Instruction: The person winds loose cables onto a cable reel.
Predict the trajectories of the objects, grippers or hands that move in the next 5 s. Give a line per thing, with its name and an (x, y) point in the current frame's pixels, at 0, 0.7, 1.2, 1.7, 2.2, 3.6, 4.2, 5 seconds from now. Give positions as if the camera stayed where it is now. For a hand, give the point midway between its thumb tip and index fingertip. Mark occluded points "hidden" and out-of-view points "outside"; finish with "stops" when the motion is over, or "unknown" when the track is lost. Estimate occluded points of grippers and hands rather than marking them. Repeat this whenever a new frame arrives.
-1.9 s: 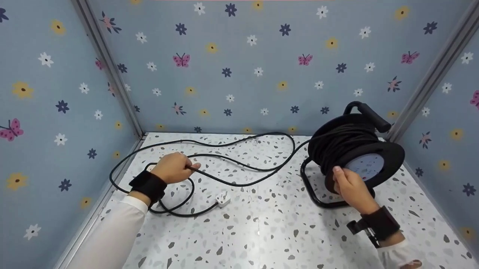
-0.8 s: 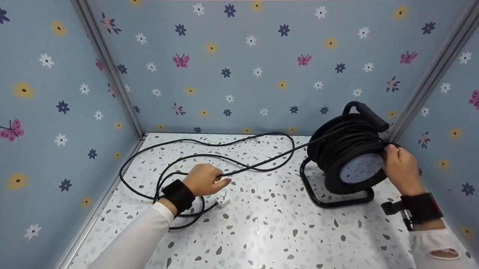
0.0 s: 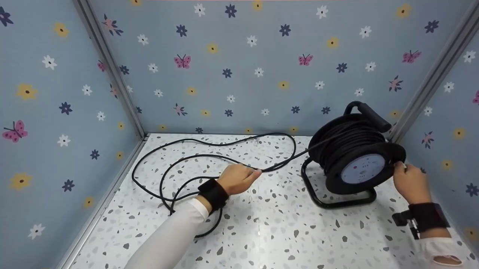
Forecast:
black cable with white plug: (228, 162) (230, 161) (237, 164) (237, 174) (228, 157) (235, 160) (240, 160) (241, 161)
left hand: (248, 173) (282, 170) (274, 177) (234, 183) (213, 118) (251, 172) (279, 167) (281, 165)
right hand: (395, 166) (368, 185) (353, 189) (347, 191) (347, 192) (328, 186) (334, 166) (353, 155)

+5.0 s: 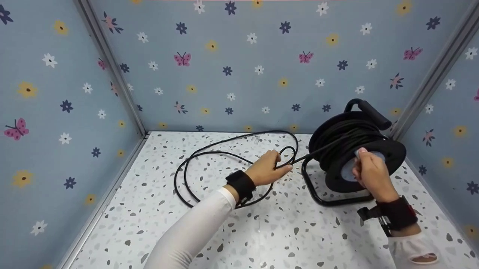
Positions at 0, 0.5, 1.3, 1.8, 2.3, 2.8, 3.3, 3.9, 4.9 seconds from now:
black cable with white plug: (241, 158) (243, 159) (239, 159) (224, 169) (224, 169) (224, 161) (228, 164) (233, 167) (237, 158)
left hand: (281, 163) (262, 187) (226, 158) (172, 151) (161, 156) (163, 160) unknown
right hand: (353, 152) (353, 153) (370, 147) (371, 146) (381, 146) (394, 154) (391, 169) (362, 187) (329, 188)

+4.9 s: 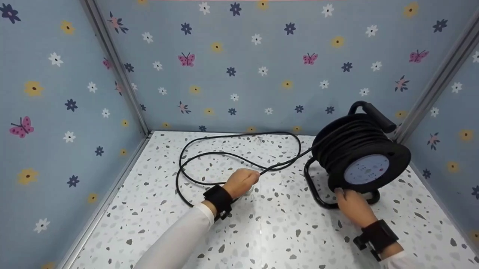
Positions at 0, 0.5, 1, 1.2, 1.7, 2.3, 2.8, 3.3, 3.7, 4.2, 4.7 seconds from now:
black cable with white plug: (239, 159) (241, 160) (240, 159) (239, 159) (243, 160) (230, 158) (229, 153) (235, 161) (235, 161) (238, 167) (241, 167)
left hand: (248, 175) (272, 172) (299, 170) (301, 173) (242, 176) (191, 131) (188, 151) (196, 174) (202, 171) (215, 176) (236, 180)
right hand: (332, 191) (330, 182) (338, 166) (344, 163) (348, 162) (347, 163) (348, 162) (363, 154) (372, 152) (389, 151) (401, 159)

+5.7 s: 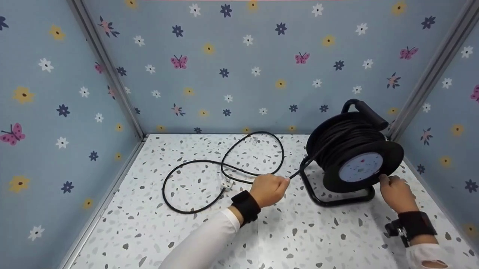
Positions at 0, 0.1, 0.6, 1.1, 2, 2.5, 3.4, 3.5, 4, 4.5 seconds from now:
left hand: (277, 182) (279, 181) (289, 181) (257, 179) unknown
right hand: (378, 178) (375, 180) (366, 184) (356, 186) (350, 185) (339, 186) (324, 180) (325, 177) (335, 163) (342, 157)

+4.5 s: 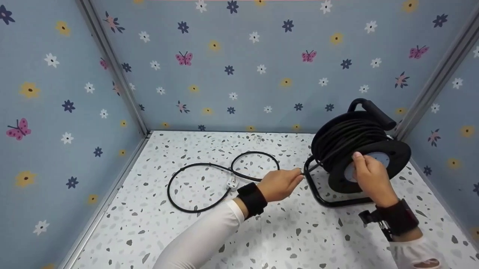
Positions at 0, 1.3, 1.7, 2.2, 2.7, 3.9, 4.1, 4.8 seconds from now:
black cable with white plug: (234, 173) (220, 155) (223, 157) (237, 173) (234, 174) (249, 171) (250, 163) (249, 187)
left hand: (293, 176) (209, 137) (210, 157) (230, 176) (261, 177) (263, 161) (249, 160) (282, 157)
right hand: (349, 157) (353, 156) (366, 150) (387, 147) (400, 163) (373, 183) (360, 186) (330, 182)

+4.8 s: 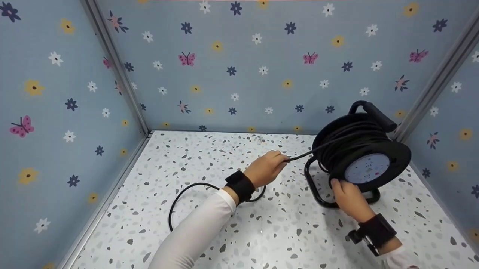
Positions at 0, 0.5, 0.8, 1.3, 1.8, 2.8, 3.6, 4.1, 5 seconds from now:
black cable with white plug: (251, 187) (250, 194) (250, 195) (259, 191) (252, 184) (256, 163) (251, 176) (252, 159) (285, 161)
left hand: (283, 158) (296, 167) (296, 166) (280, 188) (241, 181) (249, 163) (249, 171) (249, 168) (267, 165)
right hand: (331, 183) (338, 165) (348, 160) (364, 153) (382, 149) (391, 176) (351, 187) (341, 192) (337, 167)

